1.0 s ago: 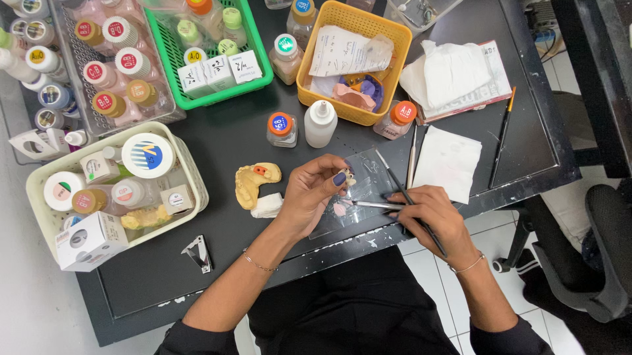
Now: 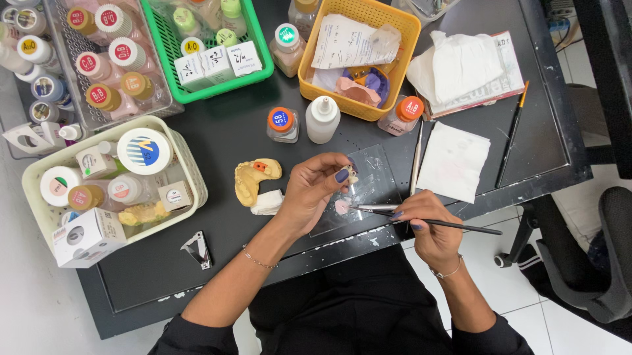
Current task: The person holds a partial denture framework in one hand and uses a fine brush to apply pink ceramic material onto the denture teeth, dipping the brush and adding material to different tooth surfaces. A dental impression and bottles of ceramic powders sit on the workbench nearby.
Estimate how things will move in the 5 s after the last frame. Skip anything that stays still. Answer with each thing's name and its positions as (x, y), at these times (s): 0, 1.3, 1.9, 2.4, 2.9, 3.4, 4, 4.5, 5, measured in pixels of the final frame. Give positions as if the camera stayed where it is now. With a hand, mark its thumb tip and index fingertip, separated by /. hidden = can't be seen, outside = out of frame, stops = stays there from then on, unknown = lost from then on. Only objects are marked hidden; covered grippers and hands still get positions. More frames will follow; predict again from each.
partial denture framework: (351, 176) (352, 174) (350, 176) (351, 178) (354, 188) stops
long black fine brush: (430, 221) (420, 216) (419, 213) (444, 234) (461, 259) (465, 263) (464, 268) (489, 239) (451, 196)
left hand: (342, 176)/(348, 164) (343, 177)/(349, 163) (341, 178)/(348, 163) (341, 181)/(348, 166) (346, 189)/(352, 176) (347, 192)/(353, 179) (351, 198)/(353, 184) (349, 196)/(353, 182) (348, 192)/(352, 178)
right hand: (409, 222)/(401, 214) (399, 215)/(392, 211) (399, 209)/(392, 210) (419, 229)/(440, 219) (404, 230)/(399, 218) (405, 230)/(401, 216) (397, 224)/(392, 215) (423, 203)/(430, 198) (403, 174)/(403, 174)

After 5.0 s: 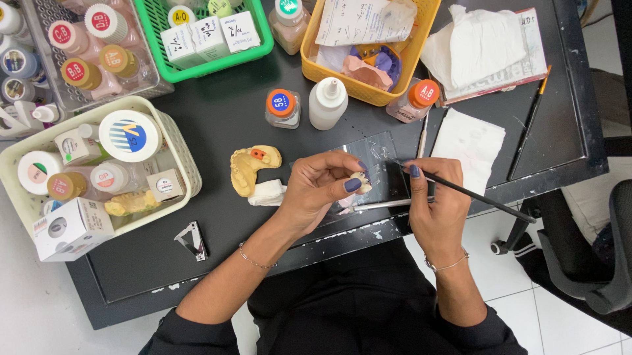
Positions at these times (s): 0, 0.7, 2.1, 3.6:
long black fine brush: (464, 191) (504, 197) (437, 197) (468, 265)
right hand: (413, 166)/(412, 166) (463, 170)/(455, 177) (374, 186)/(379, 188) (415, 226)/(411, 215)

